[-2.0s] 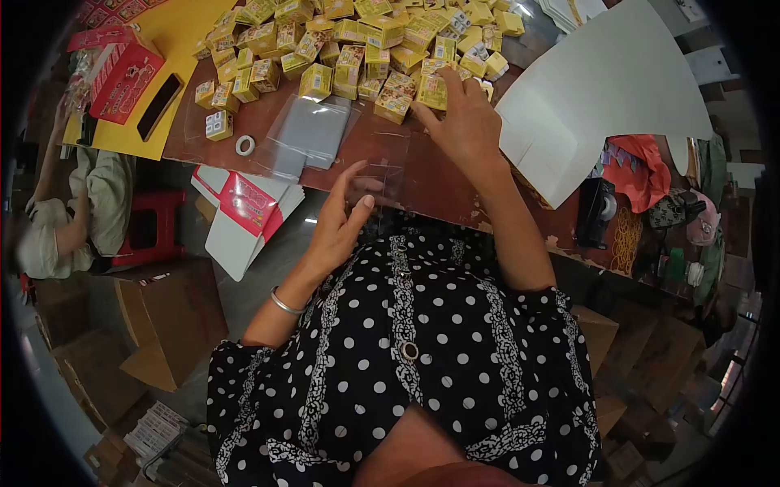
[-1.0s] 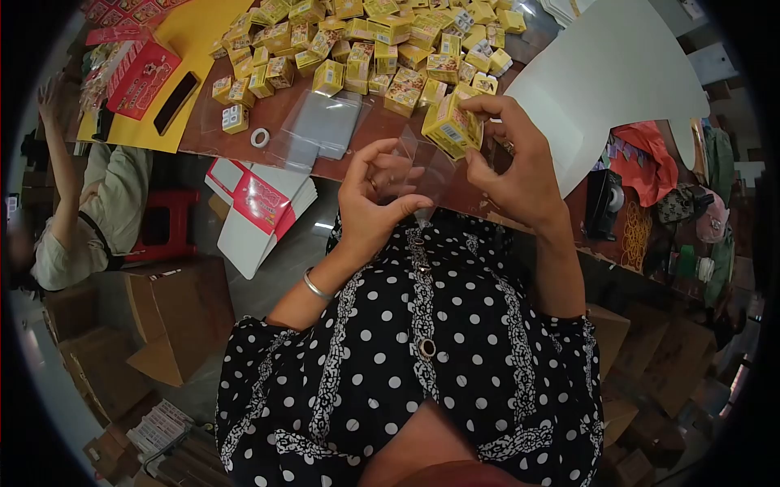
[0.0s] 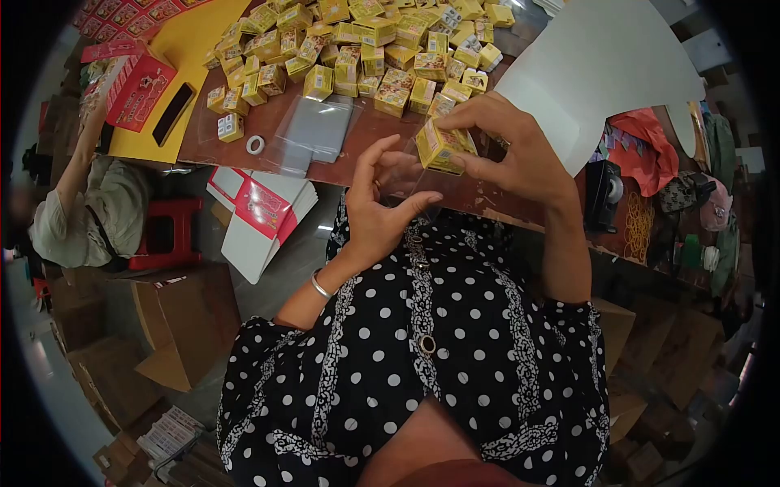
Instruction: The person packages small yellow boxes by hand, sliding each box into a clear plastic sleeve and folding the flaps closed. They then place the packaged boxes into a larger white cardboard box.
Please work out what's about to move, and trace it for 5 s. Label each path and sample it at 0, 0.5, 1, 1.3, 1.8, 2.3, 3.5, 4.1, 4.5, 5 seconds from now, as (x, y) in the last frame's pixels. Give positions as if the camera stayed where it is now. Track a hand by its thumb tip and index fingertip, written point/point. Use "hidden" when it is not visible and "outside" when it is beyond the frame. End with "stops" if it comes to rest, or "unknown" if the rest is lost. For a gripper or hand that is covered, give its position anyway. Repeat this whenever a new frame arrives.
small yellow printed box: (445, 146) (439, 147) (439, 156) (442, 159) (436, 193) (422, 221) (427, 231) (431, 233) (434, 224) (461, 180)
clear plastic sleeve: (425, 180) (427, 179) (434, 185) (437, 187) (435, 210) (422, 235) (427, 240) (430, 242) (434, 235) (459, 199)
left hand: (435, 195)/(394, 137) (442, 193)/(404, 132) (445, 191)/(413, 130) (449, 186)/(420, 132) (433, 206)/(422, 169) (410, 224)/(409, 210) (416, 224)/(422, 215) (421, 227)/(424, 218) (422, 245)/(429, 219) (444, 191)/(450, 169)
right hand: (461, 160)/(446, 122) (458, 156)/(443, 126) (446, 165)/(437, 145) (447, 169)/(445, 136) (441, 205)/(440, 174) (430, 220)/(434, 202) (436, 220)/(437, 215) (442, 221)/(443, 219) (446, 233)/(448, 220) (635, 225)/(633, 223)

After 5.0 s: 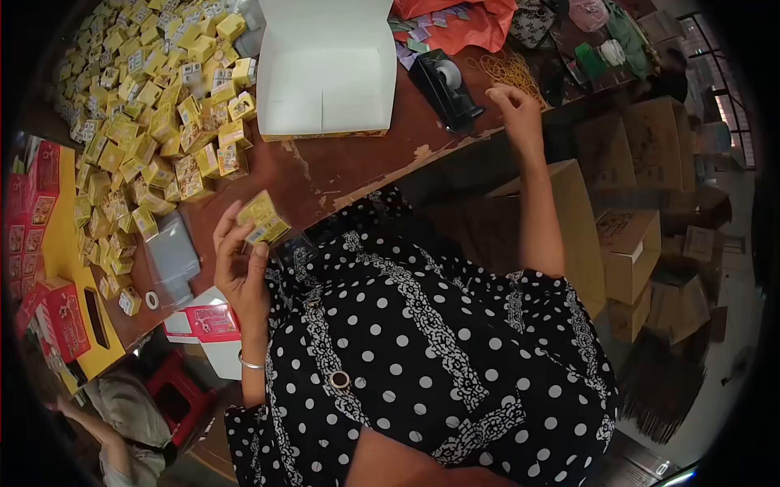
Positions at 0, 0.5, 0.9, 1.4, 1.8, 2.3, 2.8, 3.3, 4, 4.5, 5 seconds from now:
small yellow printed box: (263, 220) (290, 205) (302, 203) (284, 191) (280, 183) (274, 183) (271, 189) (261, 227) (238, 230) (223, 234) (256, 239)
clear plastic sleeve: (275, 236) (301, 218) (312, 216) (291, 201) (280, 191) (274, 192) (275, 196) (278, 214) (235, 213) (216, 217) (250, 220)
yellow keychain toy with white buttons: hidden hidden hidden hidden hidden hidden hidden hidden (218, 32) (211, 72) (285, 146)
left hand: (258, 243)/(246, 222) (287, 228)/(278, 206) (296, 227)/(288, 205) (287, 219)/(276, 195) (291, 218)/(283, 198) (283, 219)/(279, 203) (282, 220)/(261, 199) (284, 241)/(246, 185) (250, 243)/(226, 218) (233, 245)/(207, 217) (262, 248)/(235, 215)
right hand: (495, 88)/(493, 87) (471, 99)/(468, 104) (484, 114)/(480, 118) (498, 110)/(494, 109) (315, 197)/(307, 193) (296, 188)/(299, 155) (288, 212)/(268, 166) (299, 215)/(265, 189) (235, 49)/(236, 45) (225, 84)/(202, 60) (275, 147)/(265, 128)

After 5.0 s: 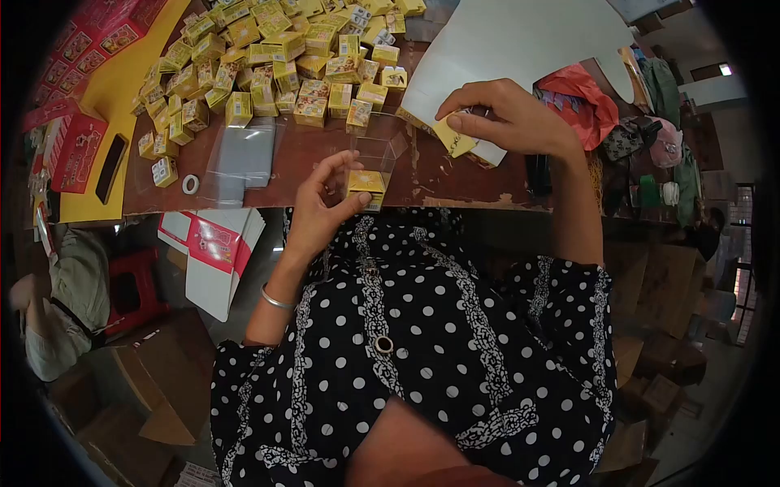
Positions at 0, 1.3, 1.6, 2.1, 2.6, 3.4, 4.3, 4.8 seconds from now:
small yellow printed box: (366, 187) (384, 206) (385, 202) (381, 200) (376, 221) (356, 237) (356, 223) (358, 222)
clear plastic sleeve: (370, 169) (387, 187) (387, 186) (382, 188) (382, 205) (366, 223) (366, 208) (371, 200)
yellow keychain toy with white buttons: (457, 133) (398, 122) (395, 136) (384, 171) (387, 190) (377, 210) (378, 194) (402, 167)
left hand: (369, 199)/(356, 157) (383, 212)/(368, 174) (387, 210)/(370, 172) (391, 208)/(367, 164) (375, 222)/(360, 163) (367, 206)/(350, 180) (369, 197)/(360, 168) (361, 201)/(352, 164)
right hand: (453, 128)/(445, 109) (397, 131)/(399, 99) (394, 144)/(394, 112) (395, 163)/(377, 145) (405, 179)/(382, 167) (386, 187)/(375, 199) (398, 169)/(377, 178) (404, 176)/(394, 152)

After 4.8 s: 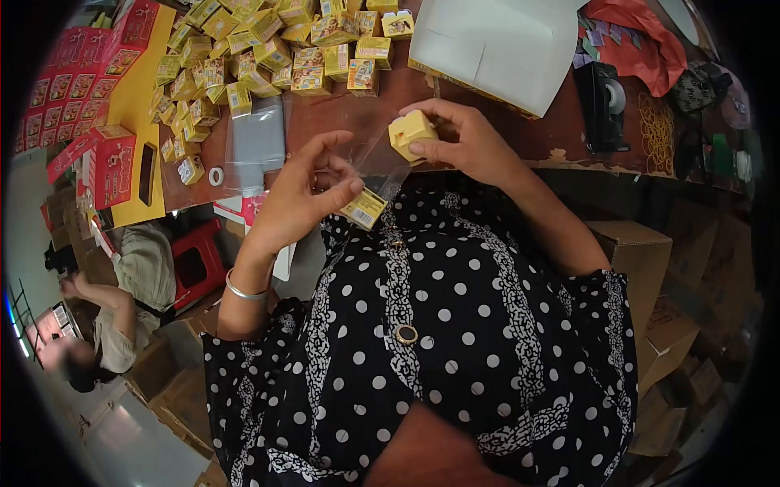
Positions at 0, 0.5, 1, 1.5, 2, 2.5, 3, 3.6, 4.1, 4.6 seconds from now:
small yellow printed box: (362, 207) (285, 212) (257, 268) (264, 214) (346, 170) (360, 199) (384, 236) (386, 254) (385, 259) (390, 255)
clear plastic sleeve: (375, 180) (257, 186) (223, 241) (244, 191) (340, 149) (352, 164) (380, 211) (383, 237) (382, 244) (387, 234)
yellow keychain toy with white buttons: (412, 134) (361, 63) (271, 166) (282, 97) (311, 132) (350, 156) (378, 200) (381, 229) (381, 239) (387, 231)
left hand: (359, 185)/(351, 140) (246, 243)/(272, 143) (196, 279)/(232, 199) (215, 239)/(250, 103) (335, 190)/(300, 109) (349, 197)/(301, 126) (372, 230)/(351, 172) (365, 222)/(361, 205) (379, 229)/(376, 216) (376, 239)/(379, 218)
right hand: (412, 146)/(402, 116) (430, 63)/(359, 12) (326, 283)/(150, 90) (343, 133)/(236, 23) (345, 147)/(294, 85) (389, 163)/(387, 73) (396, 209)/(382, 164) (398, 228)/(397, 204) (390, 226)/(393, 214) (403, 223)/(400, 217)

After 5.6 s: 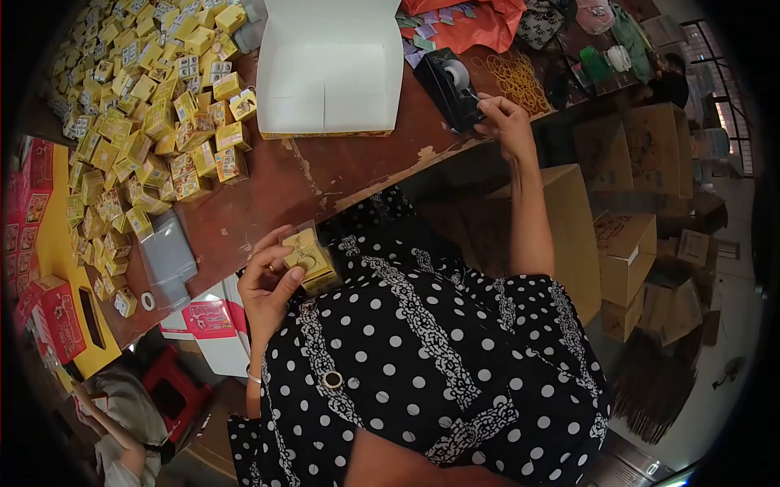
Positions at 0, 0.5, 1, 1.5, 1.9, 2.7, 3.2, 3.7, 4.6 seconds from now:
small yellow printed box: (321, 279) (328, 274) (288, 251) hidden hidden hidden (291, 60) (272, 57) (266, 66)
clear plastic sleeve: (310, 258) (318, 254) (271, 228) (263, 215) (270, 206) (263, 196) (302, 57) (274, 45) (269, 51)
yellow keychain toy with white buttons: (306, 252) (313, 247) (268, 223) (265, 211) (273, 203) (270, 194) (317, 53) (278, 35) (274, 40)
large white cardboard box: (329, 82) (329, 82) (329, 82) (329, 82) (329, 82) (329, 82) (326, 77) (332, 75) (312, 79)
left hand: (301, 270)/(289, 249) (305, 262)/(294, 240) (274, 252)/(259, 231) (281, 235)/(276, 225) (281, 235)/(273, 225) (283, 227)/(281, 222) (295, 168)/(296, 139) (310, 153)/(308, 129) (154, 267)/(140, 272)
right hand: (483, 101)/(479, 109) (486, 119)/(481, 122) (493, 117)/(490, 115) (295, 217)/(284, 211) (290, 209)/(289, 173) (309, 135)/(293, 139) (314, 64)/(311, 26) (286, 49)/(279, 30) (280, 165)/(271, 152)

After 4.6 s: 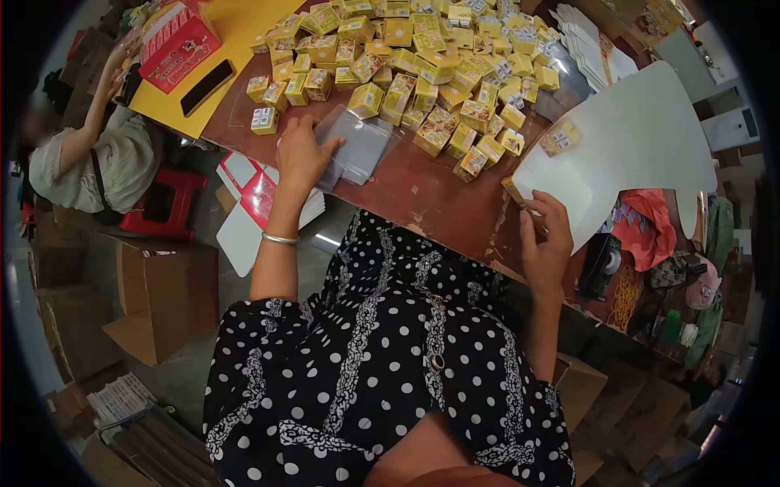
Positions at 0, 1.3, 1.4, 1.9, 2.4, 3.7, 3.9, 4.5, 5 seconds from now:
clear plastic sleeve: (327, 144) (441, 216) (433, 225) (414, 213) (390, 189) (415, 216) (428, 212) (436, 227) (444, 231)
small yellow printed box: (470, 163) (470, 163) (470, 163) (470, 163) (480, 187) (476, 202) (482, 180) (451, 204) (449, 211)
left hand: (336, 139)/(317, 125) (435, 250)/(444, 189) (435, 250)/(440, 199) (397, 208)/(409, 196) (386, 206)/(384, 177) (408, 225)/(402, 192) (415, 228)/(408, 189) (434, 237)/(430, 191) (440, 231)/(442, 194)
right hand: (525, 215)/(530, 203) (472, 244)/(453, 204) (478, 245)/(458, 213) (473, 178)/(486, 153) (487, 200)/(491, 169) (475, 208)/(495, 189) (478, 201)/(494, 171) (467, 217)/(460, 190) (455, 232)/(465, 191)

